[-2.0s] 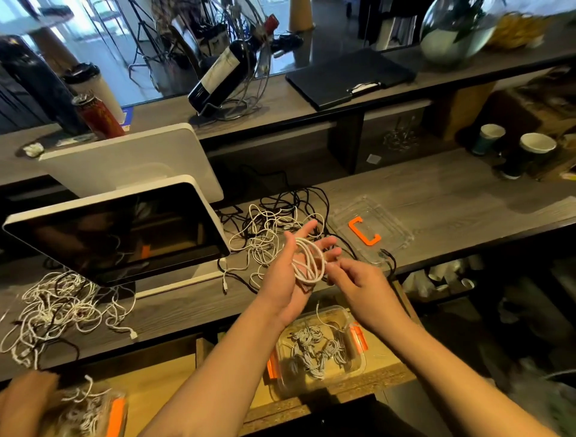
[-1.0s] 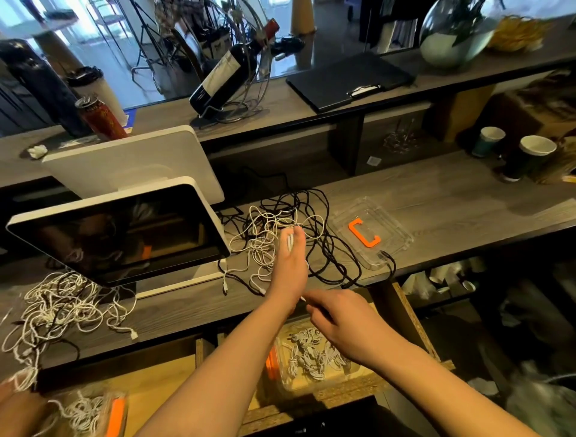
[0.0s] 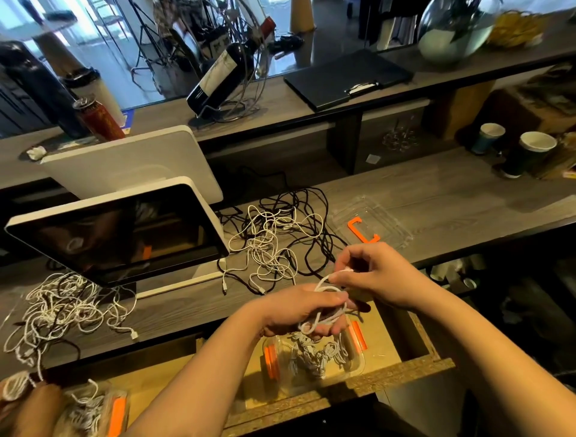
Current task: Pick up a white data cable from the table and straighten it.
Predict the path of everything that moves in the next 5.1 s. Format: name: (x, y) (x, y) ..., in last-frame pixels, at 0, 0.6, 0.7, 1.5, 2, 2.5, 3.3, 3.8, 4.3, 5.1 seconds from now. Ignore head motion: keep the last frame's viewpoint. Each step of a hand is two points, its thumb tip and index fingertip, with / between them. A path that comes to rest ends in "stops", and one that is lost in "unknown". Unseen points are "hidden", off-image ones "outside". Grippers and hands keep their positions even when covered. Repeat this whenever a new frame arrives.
white data cable: (324, 305) (312, 279) (303, 266) (289, 245) (300, 246) (316, 294) (309, 275) (303, 259) (274, 246) (298, 299)
left hand: (349, 297)/(355, 312) (324, 263)/(336, 267) (311, 244)/(331, 237) (291, 216)/(307, 215) (317, 225)/(333, 250) (332, 253)/(350, 297) (319, 251)/(334, 252) (293, 231)/(321, 228) (259, 219)/(284, 217) (311, 260)/(326, 295)
right hand: (329, 277)/(332, 274) (328, 256)/(332, 267) (329, 251)/(329, 271) (302, 279)/(304, 301) (302, 282)/(302, 290) (317, 277)/(330, 268) (330, 252)/(338, 268) (326, 258)/(324, 278) (300, 291)/(297, 304) (300, 279)/(313, 278)

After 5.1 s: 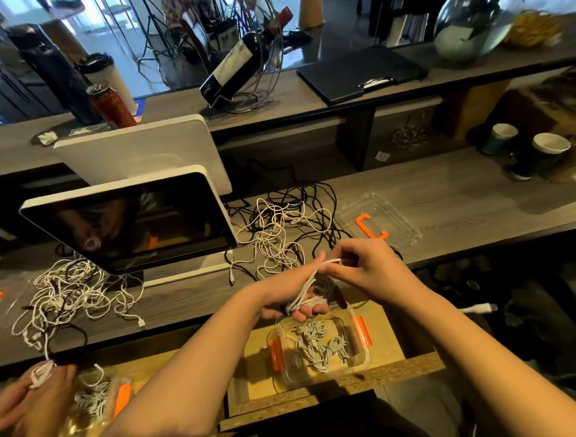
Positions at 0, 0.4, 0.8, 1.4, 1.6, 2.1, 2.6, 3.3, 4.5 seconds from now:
white data cable: (312, 290) (313, 289) (312, 274) (311, 254) (307, 245) (326, 254) (331, 255) (360, 244) (369, 260)
left hand: (326, 251)/(339, 287) (334, 279)/(338, 299) (325, 255)/(341, 255) (313, 232)/(339, 232) (309, 227)/(330, 227) (332, 223)/(324, 256) (329, 223)/(323, 256) (343, 212)/(353, 236) (346, 239)/(358, 260)
right hand: (317, 270)/(329, 269) (324, 260)/(336, 266) (326, 255)/(323, 275) (303, 271)/(302, 278) (301, 261)/(292, 262) (319, 267)/(321, 270) (344, 256)/(340, 257) (365, 260)/(357, 265) (371, 233)/(353, 242)

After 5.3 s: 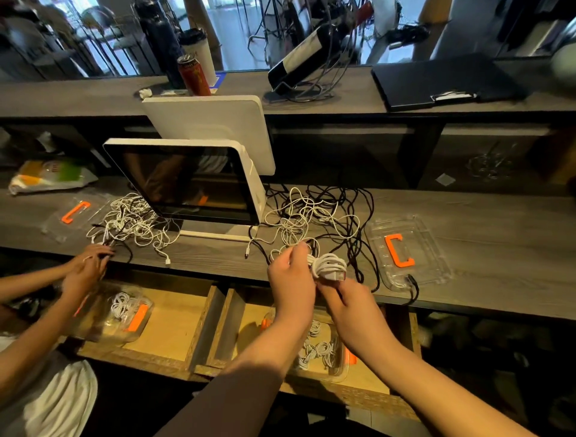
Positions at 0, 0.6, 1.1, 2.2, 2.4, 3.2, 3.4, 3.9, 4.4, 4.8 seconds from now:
white data cable: (326, 267) (320, 257) (319, 254) (316, 270) (316, 273) (325, 271) (333, 272) (340, 280) (339, 279) (335, 296)
left hand: (302, 245)/(306, 265) (298, 236)/(306, 262) (306, 247)/(311, 261) (315, 271)/(312, 254) (317, 274)/(312, 254) (325, 277)/(329, 254) (329, 273)/(333, 253) (331, 284)/(346, 257) (324, 283)/(336, 279) (322, 294)/(329, 286)
right hand: (316, 281)/(312, 295) (312, 293)/(304, 279) (311, 300)/(298, 266) (333, 275)/(318, 253) (331, 280)/(317, 264) (326, 278)/(317, 270) (328, 275)/(330, 258) (337, 279)/(336, 271) (336, 276)/(333, 272) (329, 292)/(333, 289)

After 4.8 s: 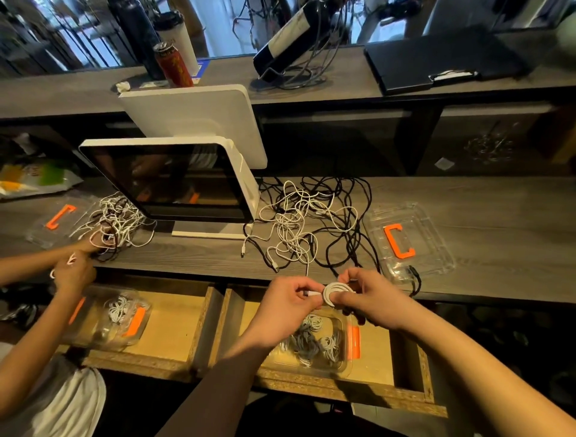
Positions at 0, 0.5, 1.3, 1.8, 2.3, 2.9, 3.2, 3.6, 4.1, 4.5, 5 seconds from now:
white data cable: (336, 294) (335, 294) (325, 291) (309, 319) (307, 324) stops
white data cable: (297, 221) (297, 221) (297, 221) (297, 221) (297, 221) (297, 221) (289, 216) (282, 203) (301, 218) (315, 209) (318, 203)
left hand: (322, 297)/(329, 289) (321, 291)/(329, 287) (311, 290)/(311, 282) (299, 317)/(294, 313) (279, 318)/(284, 315) (271, 244)/(265, 248) (281, 242)/(280, 248) (272, 216)/(274, 220) (240, 214)/(248, 219) (226, 215)/(236, 213) (259, 169)/(255, 158)
right hand: (329, 296)/(334, 291) (329, 299)/(328, 297) (317, 302)/(320, 281) (316, 322)/(322, 317) (319, 310)/(328, 304) (286, 260)/(287, 263) (287, 251)/(290, 242) (282, 230)/(284, 233) (331, 224)/(336, 227) (346, 186)/(355, 198) (323, 170)/(324, 177)

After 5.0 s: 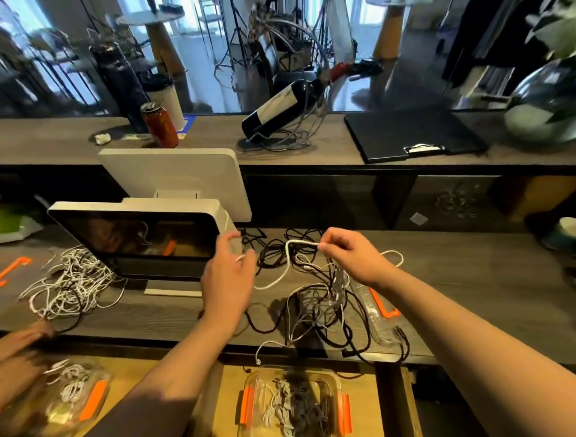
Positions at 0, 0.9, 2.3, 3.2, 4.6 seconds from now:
white data cable: (311, 278) (304, 269) (306, 268) (294, 285) (296, 281)
left hand: (251, 245)/(247, 232) (227, 208)/(236, 231) (253, 214)/(245, 243) (275, 226)/(264, 245) (270, 226)/(279, 222)
right hand: (316, 245)/(317, 253) (319, 255)/(323, 260) (315, 242)/(319, 248) (291, 263)/(285, 237) (282, 262)/(276, 273)

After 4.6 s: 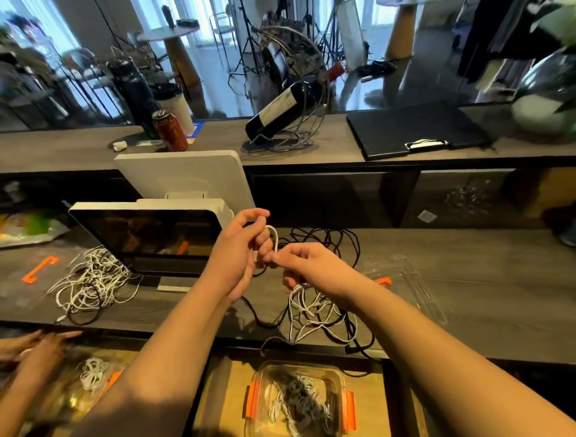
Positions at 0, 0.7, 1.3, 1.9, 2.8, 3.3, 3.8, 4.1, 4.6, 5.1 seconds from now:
white data cable: (292, 275) (293, 289) (285, 288) (320, 299) (320, 314) (316, 309) (294, 306) (293, 298) (296, 303) (297, 324)
left hand: (262, 220)/(272, 216) (273, 238)/(306, 246) (246, 232)/(286, 231) (293, 244)/(324, 271) (328, 309)/(342, 327) (303, 276)/(329, 274) (267, 259)/(301, 251) (257, 248)/(296, 248) (277, 246)/(313, 269) (311, 280)/(326, 340)
right hand: (273, 253)/(269, 264) (286, 265)/(291, 288) (287, 288)/(288, 315) (290, 318)/(291, 335) (320, 293)/(320, 290) (336, 303)/(339, 311) (309, 324)/(307, 339) (286, 326)/(290, 341) (268, 337)/(267, 335) (285, 324)/(307, 321)

